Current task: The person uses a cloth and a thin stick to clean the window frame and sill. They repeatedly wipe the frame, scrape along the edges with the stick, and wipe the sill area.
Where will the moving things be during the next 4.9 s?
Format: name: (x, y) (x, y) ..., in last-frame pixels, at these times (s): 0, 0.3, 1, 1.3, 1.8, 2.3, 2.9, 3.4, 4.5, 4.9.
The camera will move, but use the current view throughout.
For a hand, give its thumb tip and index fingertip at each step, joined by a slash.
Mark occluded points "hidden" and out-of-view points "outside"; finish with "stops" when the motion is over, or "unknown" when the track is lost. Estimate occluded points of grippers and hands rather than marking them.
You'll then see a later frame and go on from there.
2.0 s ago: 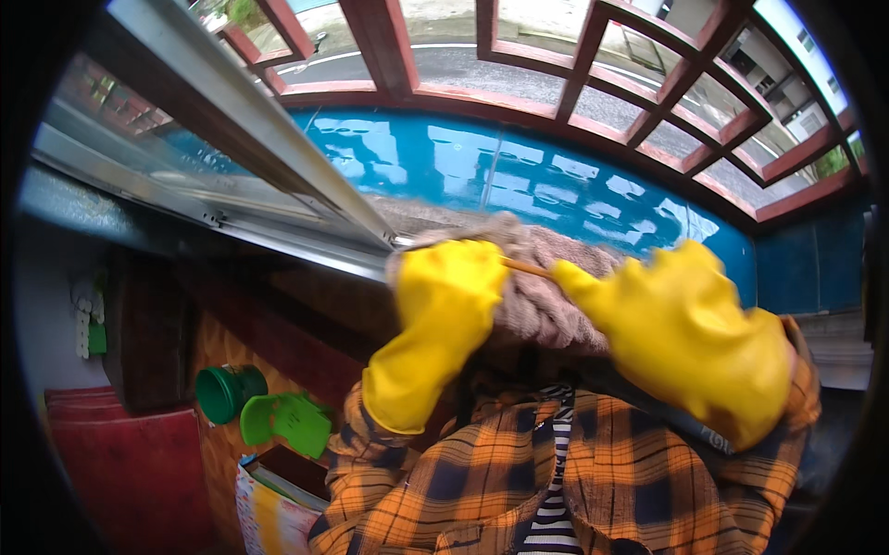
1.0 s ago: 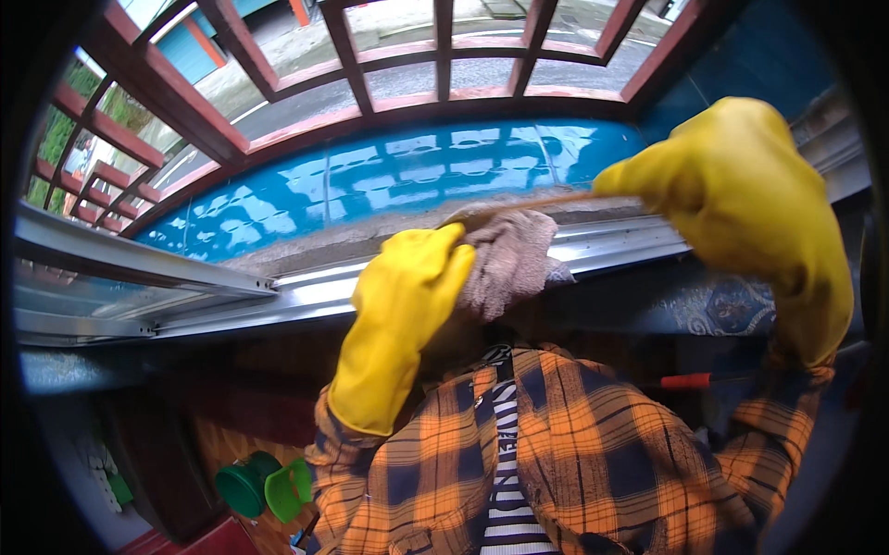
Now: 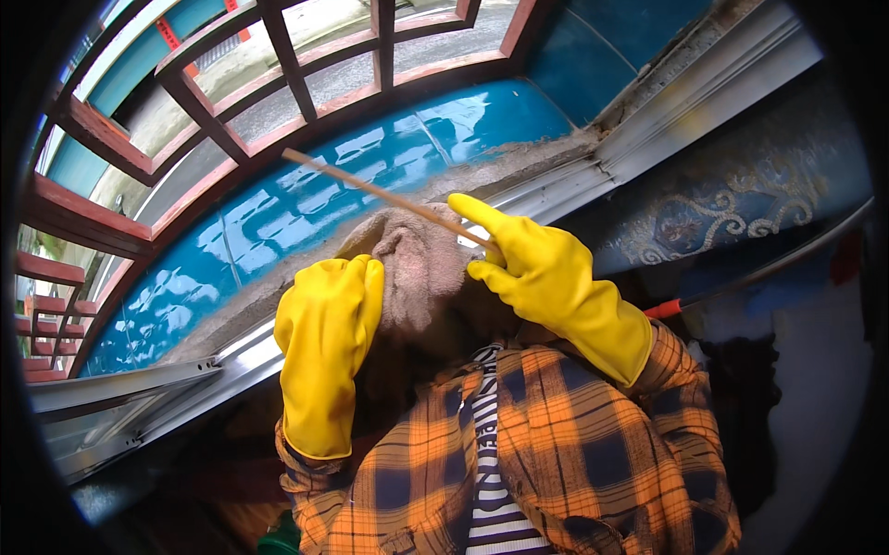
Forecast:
pinkish-brown cloth: (414, 264) (476, 236) (484, 215) (478, 214) (486, 215) (479, 216) (470, 223) (472, 219) (467, 227) (436, 254)
thin wooden stick: (396, 201) (577, 66) (592, 250) (542, 371) (662, 172) (637, 157) (584, 182) (630, 161) (608, 170) (502, 221)
left hand: (376, 274)/(366, 265) (381, 275)/(372, 266) (374, 276)/(362, 271) (374, 277)/(362, 272) (374, 277)/(362, 273) (381, 276)/(368, 274) (386, 277)/(369, 281) (386, 279)/(370, 274) (389, 285)/(371, 271) (399, 281)/(366, 254)
right hand: (480, 268)/(457, 200) (625, 151)/(622, 95) (655, 206)/(658, 185) (602, 324)/(601, 311) (712, 193)/(710, 184) (683, 169)/(676, 159) (649, 212)/(626, 183) (665, 178)/(663, 174) (651, 177)/(634, 170) (545, 214)/(529, 213)

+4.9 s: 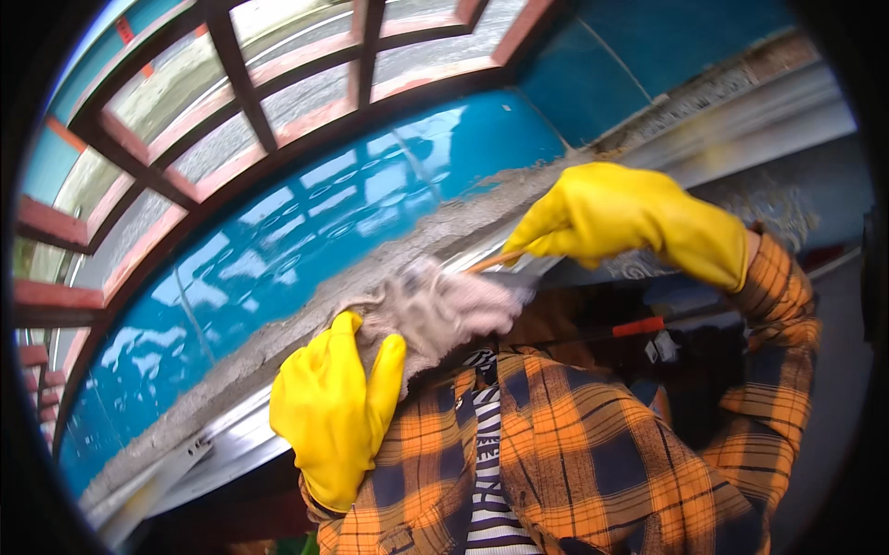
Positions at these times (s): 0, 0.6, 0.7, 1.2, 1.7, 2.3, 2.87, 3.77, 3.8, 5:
pinkish-brown cloth: (431, 308) (428, 399) (431, 405) (406, 426) (415, 415) (456, 388) (458, 389) (424, 475) (419, 472) (430, 280)
thin wooden stick: (497, 261) (465, 355) (489, 354) (490, 390) (487, 352) (460, 304) (468, 330) (452, 392) (459, 370) (630, 243)
left hand: (391, 341)/(351, 314) (425, 408)/(383, 387) (439, 424)/(392, 402) (423, 431)/(343, 416) (443, 445)/(413, 439) (417, 443)/(413, 451) (391, 424)/(377, 427) (374, 520)/(359, 543) (365, 511)/(350, 535) (435, 336)/(401, 322)
right hand: (546, 256)/(525, 251) (501, 337)/(464, 336) (520, 342)/(484, 341) (532, 366)/(502, 371) (538, 399)/(492, 339) (519, 349)/(503, 332) (516, 346)/(514, 330) (533, 384)/(526, 368) (534, 382)/(531, 363) (686, 260)/(672, 240)

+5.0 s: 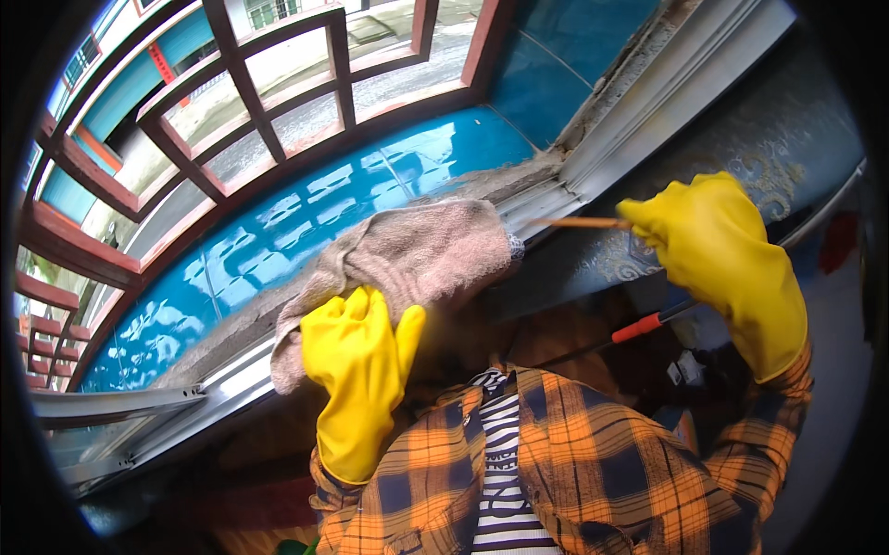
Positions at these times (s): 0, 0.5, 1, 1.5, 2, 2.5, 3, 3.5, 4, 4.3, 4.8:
pinkish-brown cloth: (403, 264) (428, 248) (369, 297) (413, 278) (347, 324) (489, 231) (485, 244) (477, 241) (472, 240) (486, 236) (468, 245)
thin wooden stick: (590, 222) (490, 189) (447, 175) (586, 115) (372, 270) (543, 129) (601, 194) (637, 209) (624, 183) (650, 189) (670, 174)
left hand: (408, 314)/(377, 298) (469, 293)/(435, 276) (322, 353)/(290, 338) (392, 311)/(376, 309) (315, 343)/(290, 355) (476, 275)/(437, 272) (479, 271)/(448, 263) (480, 269)/(442, 268) (486, 271)/(453, 271) (472, 274)/(443, 276) (470, 274)/(452, 274)
right hand: (651, 231)/(635, 214) (556, 261)/(558, 206) (491, 251)/(495, 241) (551, 218)/(550, 206) (454, 299)/(450, 282) (595, 181)/(608, 153) (658, 251)/(642, 236) (691, 237)/(681, 214) (657, 182)/(659, 184) (617, 185)/(618, 181) (612, 169)/(610, 166)

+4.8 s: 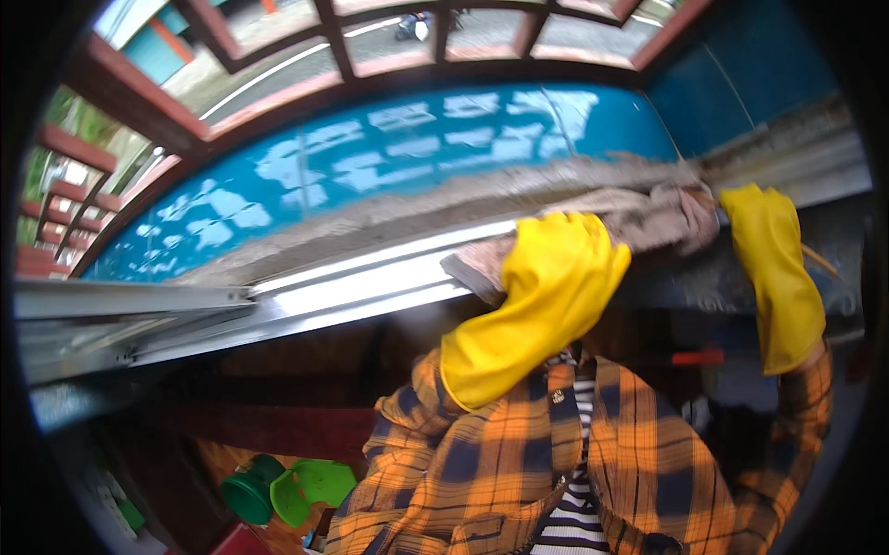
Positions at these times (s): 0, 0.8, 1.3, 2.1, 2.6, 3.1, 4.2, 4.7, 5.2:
thin wooden stick: (775, 233) (747, 241) (761, 256) (761, 251) (767, 254) (767, 269) (760, 259) (765, 277) (758, 264)
left hand: (610, 254)/(593, 247) (611, 266)/(585, 236) (615, 262)/(585, 244) (609, 261)/(585, 231) (601, 267)/(582, 228) (603, 268)/(583, 229) (606, 279)/(588, 232) (602, 275)/(586, 228) (608, 281)/(591, 235)
right hand: (731, 206)/(729, 203) (729, 223)/(721, 214) (746, 232)/(741, 224) (727, 250)/(721, 242) (733, 247)/(729, 234) (732, 261)/(723, 241) (724, 258)/(719, 245) (707, 248)/(703, 234) (720, 257)/(717, 243)

